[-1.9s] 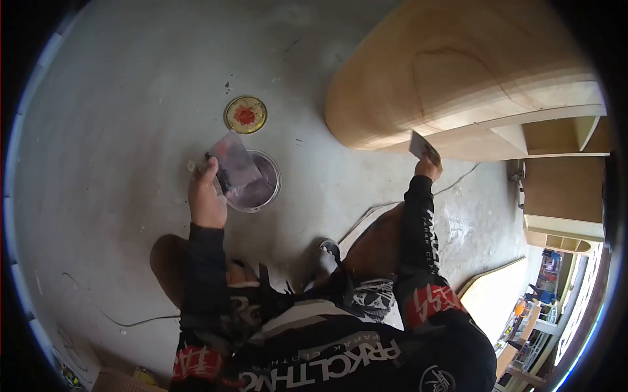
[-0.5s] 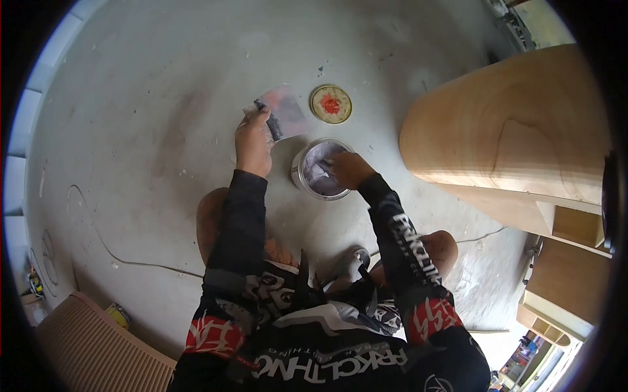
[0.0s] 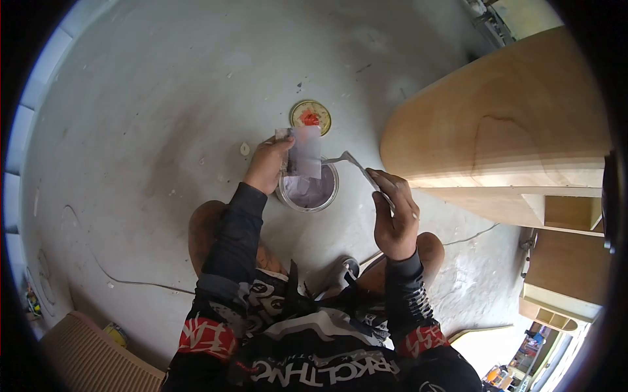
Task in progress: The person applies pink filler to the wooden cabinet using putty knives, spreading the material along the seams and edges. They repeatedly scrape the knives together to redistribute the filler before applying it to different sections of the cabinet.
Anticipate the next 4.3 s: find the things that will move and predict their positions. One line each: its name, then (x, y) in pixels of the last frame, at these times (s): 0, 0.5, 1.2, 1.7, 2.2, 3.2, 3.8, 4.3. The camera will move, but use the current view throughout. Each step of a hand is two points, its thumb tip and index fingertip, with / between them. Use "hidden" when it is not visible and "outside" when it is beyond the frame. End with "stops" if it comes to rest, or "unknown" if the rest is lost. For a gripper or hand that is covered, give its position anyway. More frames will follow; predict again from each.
wide metal putty knife: (300, 151) (330, 170) (253, 168) (252, 183) (314, 164) (344, 180) (336, 197) (324, 190)
metal putty knife: (361, 171) (354, 177) (332, 131) (330, 130) (350, 174) (365, 214) (388, 219) (361, 203)
left hand: (290, 138)/(296, 135) (311, 153)/(324, 154) (236, 163)/(245, 156) (250, 206)/(244, 180) (296, 152)/(308, 146) (339, 186)/(356, 177) (328, 180)/(341, 171) (299, 169)/(323, 160)
right hand: (378, 195)/(374, 174) (354, 202)/(351, 190) (342, 136)/(332, 128) (338, 136)/(327, 125) (357, 196)/(346, 175) (369, 245)/(366, 236) (381, 235)/(365, 217) (360, 224)/(355, 206)

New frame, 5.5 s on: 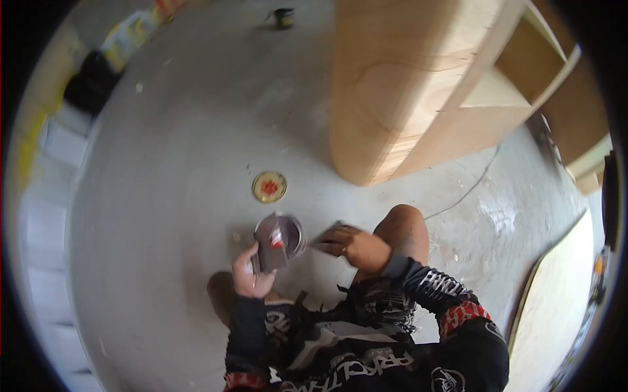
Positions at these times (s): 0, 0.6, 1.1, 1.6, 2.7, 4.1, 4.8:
wide metal putty knife: (272, 243) (282, 244) (250, 228) (285, 249) (284, 244) (315, 194) (351, 215)
metal putty knife: (329, 238) (311, 239) (325, 249) (312, 238) (298, 238) (352, 197) (430, 187)
left hand: (265, 254)/(267, 242) (265, 240)/(274, 231) (246, 248)/(250, 234) (284, 263)/(284, 250) (271, 237)/(280, 228) (298, 190)/(307, 178) (339, 217)/(342, 204)
right hand: (342, 253)/(318, 246) (324, 260)/(300, 250) (332, 245)/(322, 238) (337, 260)/(316, 242) (312, 265)/(293, 249) (366, 205)/(351, 193) (433, 205)/(432, 180)

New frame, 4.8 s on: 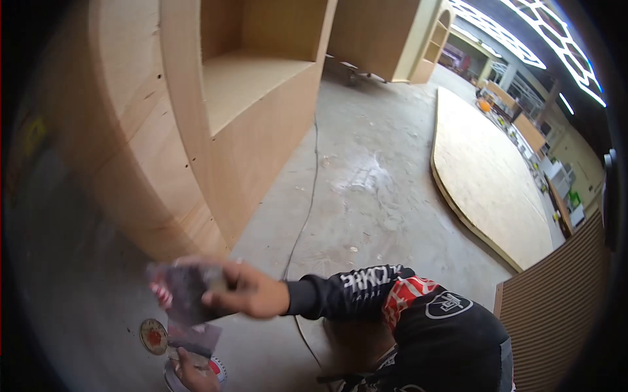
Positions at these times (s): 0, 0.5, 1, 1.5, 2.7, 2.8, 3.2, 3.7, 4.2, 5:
wide metal putty knife: (194, 341) (174, 364) (183, 349) (152, 351) (172, 354) (176, 353) (151, 353) (186, 353) (166, 371) (194, 365)
metal putty knife: (186, 292) (215, 316) (184, 331) (203, 319) (185, 314) (189, 324) (194, 333) (186, 344) (184, 331) (183, 147)
left hand: (184, 353)/(179, 338) (172, 365)/(161, 350) (167, 352)/(168, 339) (144, 363)/(142, 350) (163, 364)/(158, 354) (164, 362)/(160, 353) (149, 369)/(148, 359) (164, 358)/(172, 343) (151, 370)/(152, 357) (176, 370)/(175, 358)
right hand: (212, 303)/(180, 285) (226, 326)/(205, 332) (212, 339)/(188, 341) (220, 318)/(197, 318) (191, 305)/(186, 308) (192, 321)/(192, 321) (196, 328)/(197, 326) (209, 355)/(184, 355) (210, 329)/(186, 341) (206, 160)/(180, 153)

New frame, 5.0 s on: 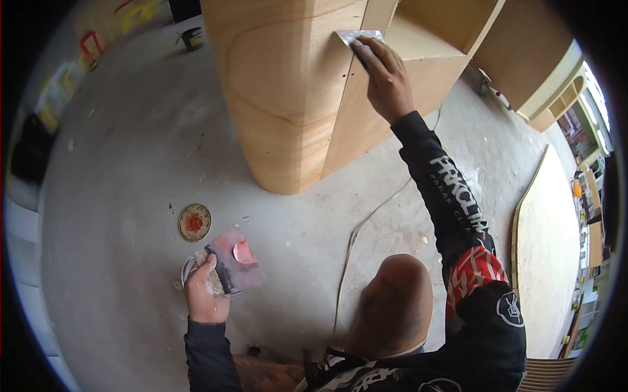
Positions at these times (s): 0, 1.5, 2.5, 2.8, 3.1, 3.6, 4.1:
wide metal putty knife: (232, 263) (254, 260) (239, 228) (223, 210) (269, 253) (246, 252) (248, 251)
metal putty knife: (359, 43) (355, 54) (279, 217) (287, 225) (316, 176) (350, 61) (342, 60)
left hand: (208, 258)/(215, 246) (237, 254)/(241, 245) (220, 230)/(228, 219) (207, 223)/(216, 212) (249, 234)/(264, 238) (220, 236)/(235, 252) (222, 237)/(241, 239)
right hand: (372, 68)/(357, 45) (362, 81)/(344, 60) (314, 234)/(277, 213) (307, 220)/(295, 210) (331, 190)/(325, 168) (359, 88)/(348, 65) (355, 81)/(335, 59)

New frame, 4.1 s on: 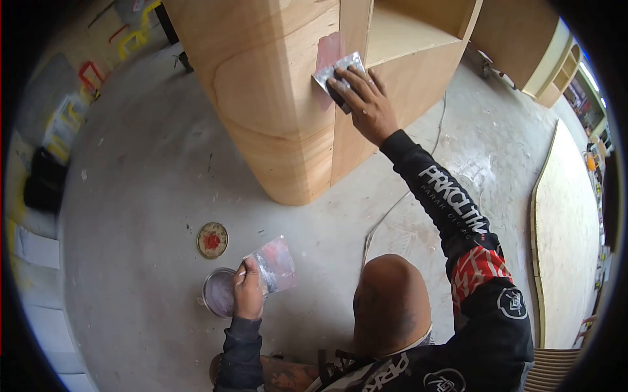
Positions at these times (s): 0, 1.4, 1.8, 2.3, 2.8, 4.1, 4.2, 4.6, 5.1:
wide metal putty knife: (272, 268) (258, 260) (263, 258) (257, 260) (308, 274) (264, 249) (256, 243) (241, 248) (247, 239)
metal putty knife: (339, 78) (343, 72) (332, 146) (306, 232) (318, 221) (288, 230) (279, 265) (313, 226) (262, 267)
left hand: (247, 258)/(265, 257) (237, 259)/(248, 241) (243, 256)/(255, 237) (230, 258)/(241, 237) (284, 274)/(295, 259) (239, 244)/(254, 233) (237, 244)/(251, 234) (219, 244)/(232, 223) (246, 255)/(258, 260)
right hand: (353, 97)/(331, 80) (352, 92)/(336, 70) (349, 166)/(330, 147) (328, 244)/(307, 222) (317, 205)/(308, 233) (308, 243)/(303, 234) (307, 269)/(284, 274) (327, 233)/(299, 219) (292, 281)/(256, 270)

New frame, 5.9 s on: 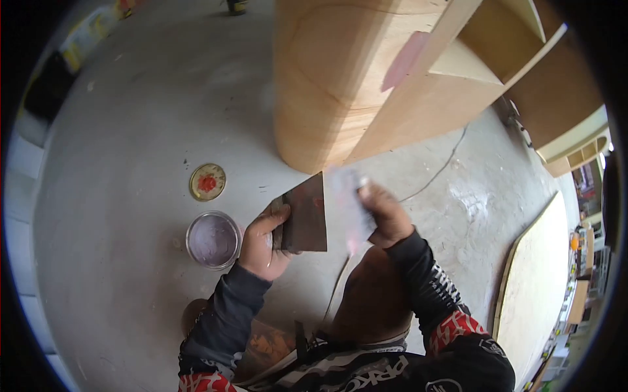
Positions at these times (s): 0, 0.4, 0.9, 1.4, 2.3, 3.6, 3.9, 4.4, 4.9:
wide metal putty knife: (301, 215) (251, 186) (305, 231) (281, 230) (296, 230) (325, 241) (321, 227) (343, 258) (404, 223)
metal putty knife: (349, 206) (331, 207) (375, 170) (434, 91) (419, 107) (460, 146) (475, 101) (465, 95) (418, 243)
left hand: (279, 208)/(294, 194) (234, 194)/(228, 179) (289, 217)/(293, 211) (261, 219)/(265, 216) (272, 220)/(281, 214) (320, 235)/(316, 221) (315, 223)/(309, 219) (331, 253)/(325, 246) (397, 223)/(396, 212)
right hand: (361, 193)/(341, 184) (346, 199)/(337, 197) (390, 174)/(380, 173) (433, 111)/(439, 94) (421, 127)/(425, 111) (462, 157)/(456, 147) (476, 106)/(472, 101) (461, 103)/(467, 94) (428, 245)/(421, 239)

